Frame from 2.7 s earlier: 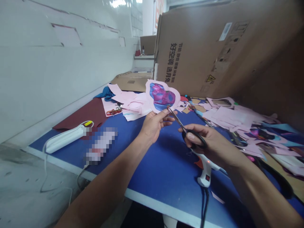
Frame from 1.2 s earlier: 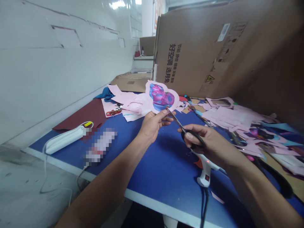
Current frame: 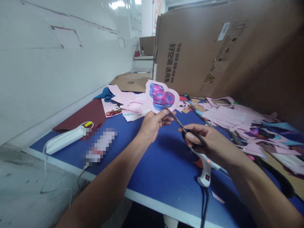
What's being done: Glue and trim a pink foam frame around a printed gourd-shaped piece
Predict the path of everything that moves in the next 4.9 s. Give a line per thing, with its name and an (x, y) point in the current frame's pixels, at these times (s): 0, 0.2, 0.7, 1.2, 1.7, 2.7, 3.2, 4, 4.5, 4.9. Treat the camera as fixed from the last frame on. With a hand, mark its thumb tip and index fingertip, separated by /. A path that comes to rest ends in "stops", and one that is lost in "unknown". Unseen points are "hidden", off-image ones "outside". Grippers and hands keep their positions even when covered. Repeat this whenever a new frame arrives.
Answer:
pink-framed printed gourd-shaped piece: (162, 98) (162, 98) (162, 97) (162, 99) (174, 103) (193, 108) (194, 110) stops
small black-handled scissors: (184, 130) (184, 130) (185, 130) (199, 135) (208, 137) hidden hidden hidden hidden hidden
left hand: (170, 109)/(171, 111) (171, 109)/(170, 111) (171, 109)/(171, 112) (169, 110)/(170, 112) (178, 117)/(179, 118) (185, 125)/(184, 125) (184, 126)/(183, 126) (186, 127)/(186, 128) stops

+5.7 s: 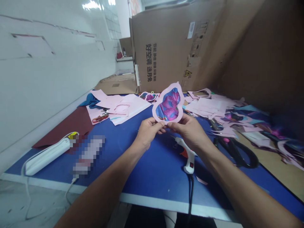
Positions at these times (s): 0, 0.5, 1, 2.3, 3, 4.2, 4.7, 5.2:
pink-framed printed gourd-shaped piece: (169, 106) (168, 106) (169, 105) (173, 106) (173, 106) (161, 103) (155, 101) (155, 100)
left hand: (166, 123)/(166, 124) (167, 123)/(166, 124) (167, 122)/(166, 123) (169, 122)/(166, 124) (167, 122)/(165, 125) (158, 115)/(158, 118) (154, 112)/(154, 113) (154, 112)/(153, 113)
right hand: (166, 124)/(168, 119) (167, 123)/(168, 119) (166, 122)/(169, 118) (165, 124)/(168, 120) (166, 123)/(170, 120) (183, 119)/(182, 116) (192, 132)/(189, 127) (196, 132)/(192, 126)

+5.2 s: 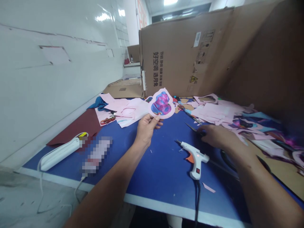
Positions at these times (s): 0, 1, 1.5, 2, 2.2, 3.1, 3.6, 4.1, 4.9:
pink-framed printed gourd-shaped piece: (161, 104) (162, 107) (161, 106) (172, 109) (173, 110) (148, 111) (144, 109) (145, 109) (147, 109)
small black-handled scissors: (198, 132) (160, 131) (168, 128) (193, 112) (195, 111) (178, 122) (168, 126) stops
left hand: (160, 116)/(160, 117) (163, 118)/(159, 122) (162, 116)/(162, 118) (173, 123)/(171, 123) (179, 126)/(175, 125) (148, 110)/(152, 108) (142, 108)/(148, 105) (143, 108)/(150, 106) (145, 109)/(152, 106)
right hand: (203, 137)/(198, 131) (162, 140)/(157, 131) (164, 131)/(167, 123) (180, 118)/(189, 111) (184, 119)/(190, 110) (179, 128)/(173, 124) (170, 133)/(164, 130) stops

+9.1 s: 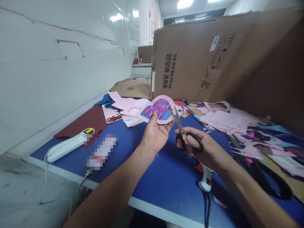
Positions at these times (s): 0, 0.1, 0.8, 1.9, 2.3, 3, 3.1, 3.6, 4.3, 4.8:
pink-framed printed gourd-shaped piece: (158, 110) (158, 110) (158, 110) (164, 117) (177, 127) (183, 118) (183, 119) (187, 117) (190, 118) (190, 117)
small black-handled scissors: (181, 130) (181, 130) (181, 130) (202, 126) (210, 133) hidden hidden hidden hidden hidden
left hand: (155, 111)/(163, 108) (155, 111)/(163, 108) (155, 111)/(163, 109) (166, 114)/(168, 116) (181, 126)/(179, 126) (186, 133)/(184, 135) (187, 134)/(184, 135) stops
right hand: (185, 137)/(175, 133) (184, 137)/(175, 134) (185, 136)/(176, 133) (199, 135)/(200, 131) (211, 140)/(210, 136) (185, 128)/(188, 133) (184, 129)/(186, 133) (188, 127)/(189, 131) stops

